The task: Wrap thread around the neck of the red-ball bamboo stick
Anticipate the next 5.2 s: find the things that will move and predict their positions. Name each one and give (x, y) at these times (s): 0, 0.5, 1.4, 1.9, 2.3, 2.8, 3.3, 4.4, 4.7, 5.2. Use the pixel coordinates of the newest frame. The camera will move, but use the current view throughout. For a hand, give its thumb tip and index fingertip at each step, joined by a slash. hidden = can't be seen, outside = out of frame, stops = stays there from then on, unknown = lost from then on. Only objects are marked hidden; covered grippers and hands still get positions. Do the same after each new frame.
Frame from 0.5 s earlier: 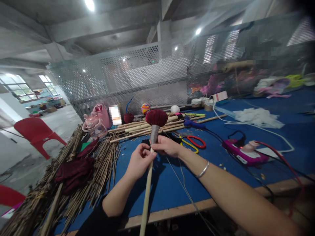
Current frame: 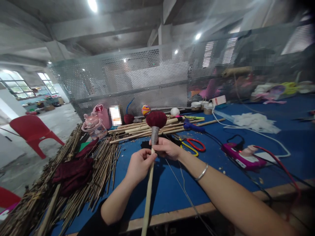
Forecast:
bamboo stick with dark red ball head: (152, 164) (150, 165) (151, 159) (147, 158) (151, 157) (149, 154) (148, 159) stops
thin grey thread: (178, 182) (177, 182) (171, 167) (173, 169) (174, 173) (172, 171) (174, 174) stops
left hand: (157, 154)/(156, 157) (158, 154)/(154, 157) (153, 149)/(157, 156) (154, 152)/(150, 157) (152, 148)/(156, 155) (153, 149)/(152, 155) (152, 149)/(153, 155) (150, 147)/(154, 153) (153, 149)/(153, 154) (152, 150)/(154, 155)

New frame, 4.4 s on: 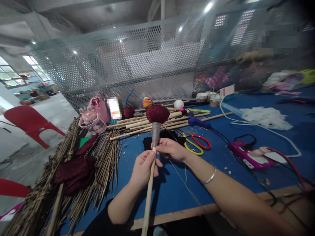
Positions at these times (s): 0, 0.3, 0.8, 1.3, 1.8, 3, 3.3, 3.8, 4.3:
left hand: (155, 151)/(159, 155) (158, 152)/(157, 156) (157, 152)/(158, 156) (156, 151)/(160, 158) (151, 148)/(156, 149) (159, 154)/(160, 157) (161, 158)/(156, 158) (161, 159)/(155, 159) (160, 157)/(158, 158)
right hand: (156, 148)/(153, 148) (155, 148)/(155, 149) (156, 147)/(155, 148) (156, 147)/(154, 148) (151, 154)/(154, 156) (156, 147)/(154, 147) (154, 148)/(155, 149) (154, 151)/(155, 151) (155, 151)/(156, 151)

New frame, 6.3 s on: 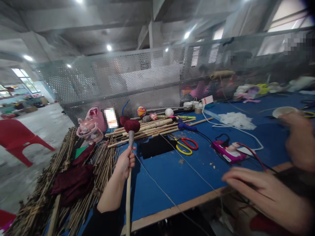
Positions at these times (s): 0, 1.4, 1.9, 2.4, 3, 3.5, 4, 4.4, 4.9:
bamboo stick with dark red ball head: (130, 169) (132, 165) (133, 166) (134, 166) (144, 159) (147, 158) stops
thin grey thread: (160, 188) (152, 177) (156, 182) (159, 185) (159, 181) (163, 180) (167, 174) (167, 177) (167, 173)
left hand: (131, 145)/(135, 148) (133, 147)/(137, 150) (135, 146)/(138, 151) (136, 147)/(140, 151) (148, 142)/(151, 144) (149, 143)/(149, 142) (142, 143)/(149, 145) (139, 143)/(151, 146) (152, 150)/(147, 149)
right hand: (228, 181)/(225, 187) (144, 62)/(143, 68) unknown

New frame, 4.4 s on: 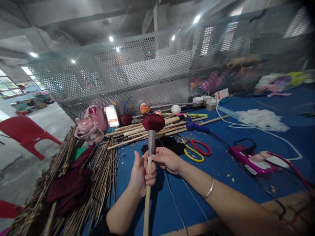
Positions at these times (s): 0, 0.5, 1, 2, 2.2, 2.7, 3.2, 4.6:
bamboo stick with dark red ball head: (149, 167) (149, 166) (149, 167) (150, 170) (152, 170) (153, 170) (153, 171) (152, 173)
thin grey thread: (173, 195) (173, 189) (175, 191) (176, 193) (175, 193) (176, 195) stops
left hand: (139, 150)/(154, 152) (155, 158)/(150, 155) (155, 159)/(149, 152) (155, 158)/(153, 160) (153, 157)/(154, 162) (155, 158)/(155, 164) (155, 157)/(155, 163) (157, 160)/(156, 163)
right hand: (150, 156)/(147, 157) (151, 156)/(150, 155) (151, 151)/(149, 154) (152, 154)/(152, 154) (153, 153)/(153, 155) (154, 153)/(152, 154) (153, 153)/(151, 153) (152, 154)/(153, 154)

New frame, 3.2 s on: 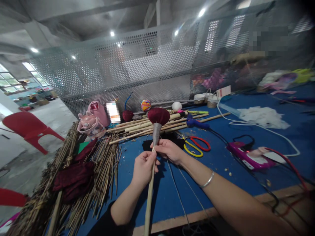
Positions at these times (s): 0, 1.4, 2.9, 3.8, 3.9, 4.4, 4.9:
bamboo stick with dark red ball head: (153, 164) (152, 166) (154, 164) (154, 171) (153, 171) (155, 159) (157, 160)
thin grey thread: (176, 186) (176, 185) (178, 184) (182, 193) (182, 193) (181, 183) (178, 181)
left hand: (156, 151)/(156, 157) (158, 153)/(156, 157) (151, 151)/(149, 154) (116, 167)/(110, 165) (121, 166)/(115, 163) (162, 155)/(155, 158) (159, 151)/(162, 158)
right hand: (154, 147)/(152, 147) (153, 148)/(154, 148) (153, 146)/(156, 148) (153, 150)/(157, 151) (153, 149)/(157, 151) (155, 145)/(158, 148) (156, 145)/(155, 148)

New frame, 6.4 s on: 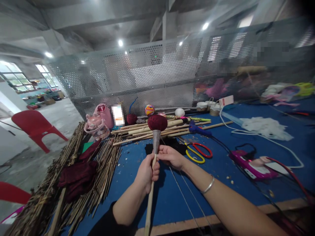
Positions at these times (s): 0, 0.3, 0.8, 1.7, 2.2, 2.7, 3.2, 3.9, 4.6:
left hand: (155, 153)/(156, 160) (153, 151)/(156, 159) (154, 151)/(155, 161) (153, 151)/(155, 159) (156, 151)/(161, 159) (158, 153)/(157, 159) (157, 153)/(157, 159) (158, 152)/(160, 158) (161, 155)/(158, 160)
right hand: (156, 156)/(154, 154) (157, 151)/(155, 148) (156, 162)/(155, 154) (155, 152)/(158, 153) (156, 151)/(154, 154) (157, 150)/(153, 151) (158, 151)/(152, 150) (159, 148)/(156, 149) (156, 150)/(158, 153)

